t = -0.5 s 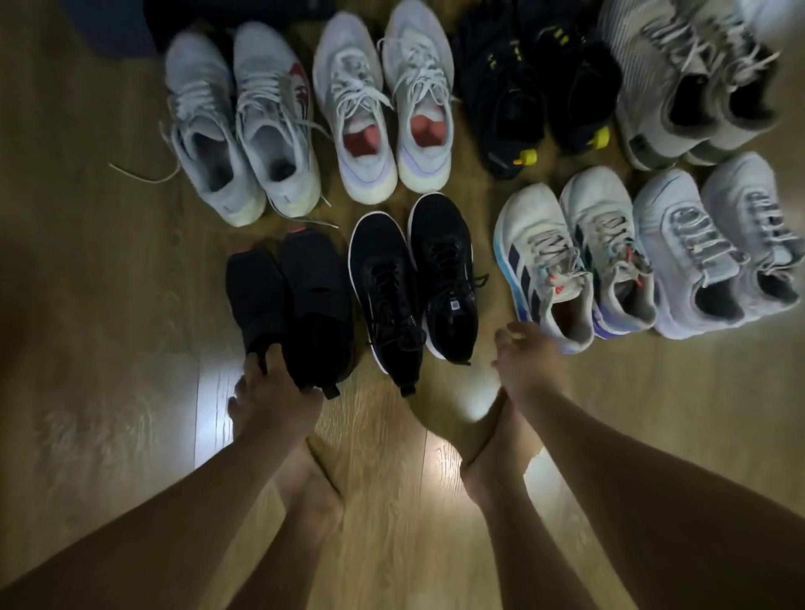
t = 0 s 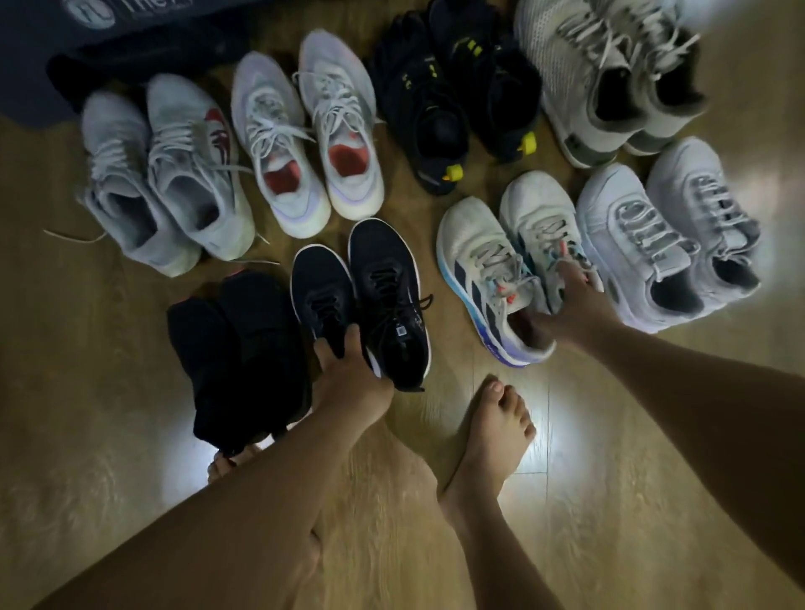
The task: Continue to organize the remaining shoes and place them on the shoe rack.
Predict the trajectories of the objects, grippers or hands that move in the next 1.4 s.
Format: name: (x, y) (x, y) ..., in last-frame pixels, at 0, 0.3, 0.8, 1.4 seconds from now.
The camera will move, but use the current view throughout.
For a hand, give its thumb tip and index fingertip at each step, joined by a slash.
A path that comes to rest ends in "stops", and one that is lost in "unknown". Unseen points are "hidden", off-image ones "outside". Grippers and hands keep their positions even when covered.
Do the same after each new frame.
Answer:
black lace-up sneaker with white sole: (331, 314) (335, 322) (337, 326) (329, 331)
left hand: (382, 374)/(351, 322) (376, 369)/(350, 320) (351, 357)/(343, 326) (330, 376)/(307, 343)
right hand: (526, 304)/(554, 266) (527, 283)/(550, 263) (516, 282)/(556, 259) (491, 307)/(538, 268)

